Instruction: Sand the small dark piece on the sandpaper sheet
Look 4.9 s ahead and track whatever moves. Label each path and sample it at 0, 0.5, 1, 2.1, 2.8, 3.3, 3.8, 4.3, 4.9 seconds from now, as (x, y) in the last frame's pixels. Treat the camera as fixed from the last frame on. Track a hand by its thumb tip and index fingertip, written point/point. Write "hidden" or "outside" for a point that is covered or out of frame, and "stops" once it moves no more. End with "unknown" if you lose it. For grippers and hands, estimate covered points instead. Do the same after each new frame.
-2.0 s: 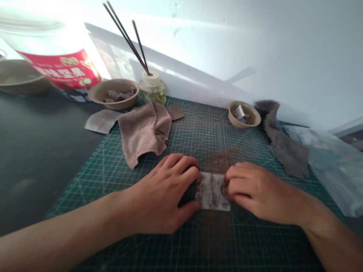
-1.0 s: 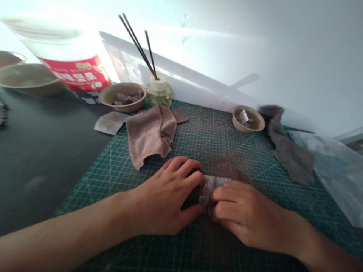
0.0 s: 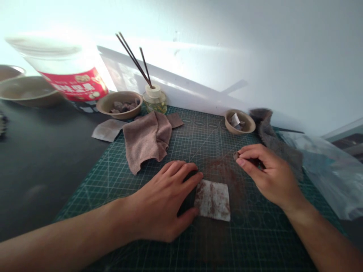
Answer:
stained grey sandpaper sheet: (213, 200) (214, 198) (209, 177) (206, 152) (206, 164) (207, 165) (208, 176) (204, 184) (203, 182)
small dark piece: (237, 156) (223, 173) (232, 179) hidden hidden hidden hidden (230, 191) (209, 188)
left hand: (195, 209)/(205, 180) (193, 205)/(210, 181) (207, 183)/(207, 167) (195, 169)/(190, 157) (199, 176)/(195, 163) (201, 179)/(197, 166) (200, 180)/(196, 170) (192, 189)/(197, 181) (188, 190)/(202, 184)
right hand: (240, 160)/(238, 161) (225, 176)/(225, 177) (229, 184)/(227, 174) (259, 169)/(261, 157) (258, 167)/(261, 156) unknown

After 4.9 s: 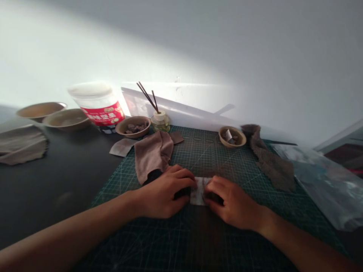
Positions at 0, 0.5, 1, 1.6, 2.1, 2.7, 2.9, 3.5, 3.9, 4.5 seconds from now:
small dark piece: (205, 196) (204, 196) (205, 194) (205, 195) (205, 196) (205, 198) (205, 197) (202, 187) (201, 195) (200, 197)
left hand: (186, 198)/(198, 192) (193, 201)/(195, 199) (196, 208)/(197, 208) (196, 205)/(198, 205) (197, 205)/(199, 207) (190, 196)/(198, 194) (189, 198)/(198, 190) (188, 204)/(197, 186) (186, 203)/(192, 188) (185, 202)/(194, 188)

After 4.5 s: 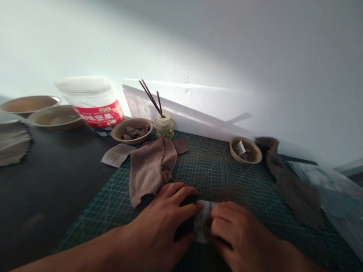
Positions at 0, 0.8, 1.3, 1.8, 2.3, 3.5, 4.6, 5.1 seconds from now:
small dark piece: (208, 229) (214, 210) (211, 205) (208, 229) (217, 223) (216, 222) (214, 216) (209, 207)
right hand: (214, 227)/(216, 236) (215, 223)/(217, 230) (216, 218)/(216, 226) (217, 225)/(216, 232) (218, 226)/(219, 233) (218, 224)/(218, 233) (217, 223)/(218, 232) (216, 217)/(216, 225)

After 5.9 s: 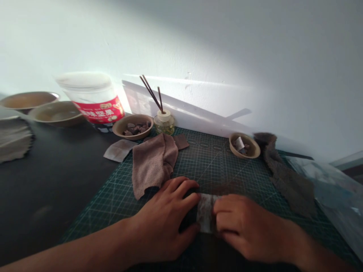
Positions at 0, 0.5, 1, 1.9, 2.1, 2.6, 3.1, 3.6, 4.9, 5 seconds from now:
small dark piece: (214, 222) (213, 198) (206, 210) (209, 224) (217, 202) (207, 208) (220, 209) (207, 205) (206, 210) (216, 199)
right hand: (217, 220)/(220, 228) (218, 210)/(218, 219) (217, 215)/(218, 224) (216, 221)/(219, 228) (218, 213)/(221, 222) (218, 213)/(220, 222) (219, 216)/(222, 224) (216, 210)/(216, 217) (218, 213)/(218, 223) (218, 210)/(218, 219)

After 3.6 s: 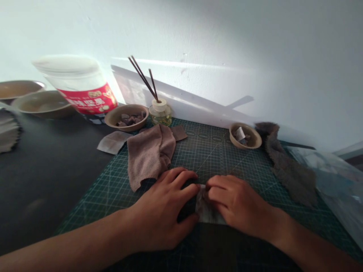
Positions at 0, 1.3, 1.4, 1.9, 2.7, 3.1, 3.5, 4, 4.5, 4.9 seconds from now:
stained grey sandpaper sheet: (205, 205) (203, 205) (212, 206) (203, 203) (212, 205) (211, 205) (205, 203) (212, 205) (205, 202) (203, 204)
small dark piece: (207, 196) (206, 201) (216, 190) (205, 212) (217, 191) (220, 207) (210, 213) (215, 189) (208, 218) (206, 205)
right hand: (216, 201)/(216, 208) (218, 204)/(218, 213) (218, 201)/(218, 210) (218, 208)/(218, 216) (219, 205)/(222, 213) (218, 211)/(224, 219) (219, 209)/(221, 216) (219, 201)/(221, 209) (219, 213)/(221, 221) (218, 210)/(221, 219)

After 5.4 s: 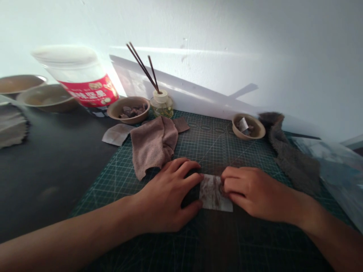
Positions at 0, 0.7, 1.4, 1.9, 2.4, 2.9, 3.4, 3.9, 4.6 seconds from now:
stained grey sandpaper sheet: (214, 193) (213, 193) (211, 194) (206, 190) (214, 194) (210, 191) (206, 191) (213, 195) (215, 194)
small dark piece: (222, 188) (222, 192) (218, 189) (209, 205) (219, 181) (217, 201) (210, 198) (215, 179) (218, 178)
right hand: (221, 195)/(223, 202) (221, 196)/(225, 204) (223, 196)/(226, 204) (219, 204)/(221, 210) (224, 187)/(226, 194) (224, 208)/(226, 216) (219, 199)/(219, 204) (218, 191)/(218, 197) (220, 189)/(220, 196)

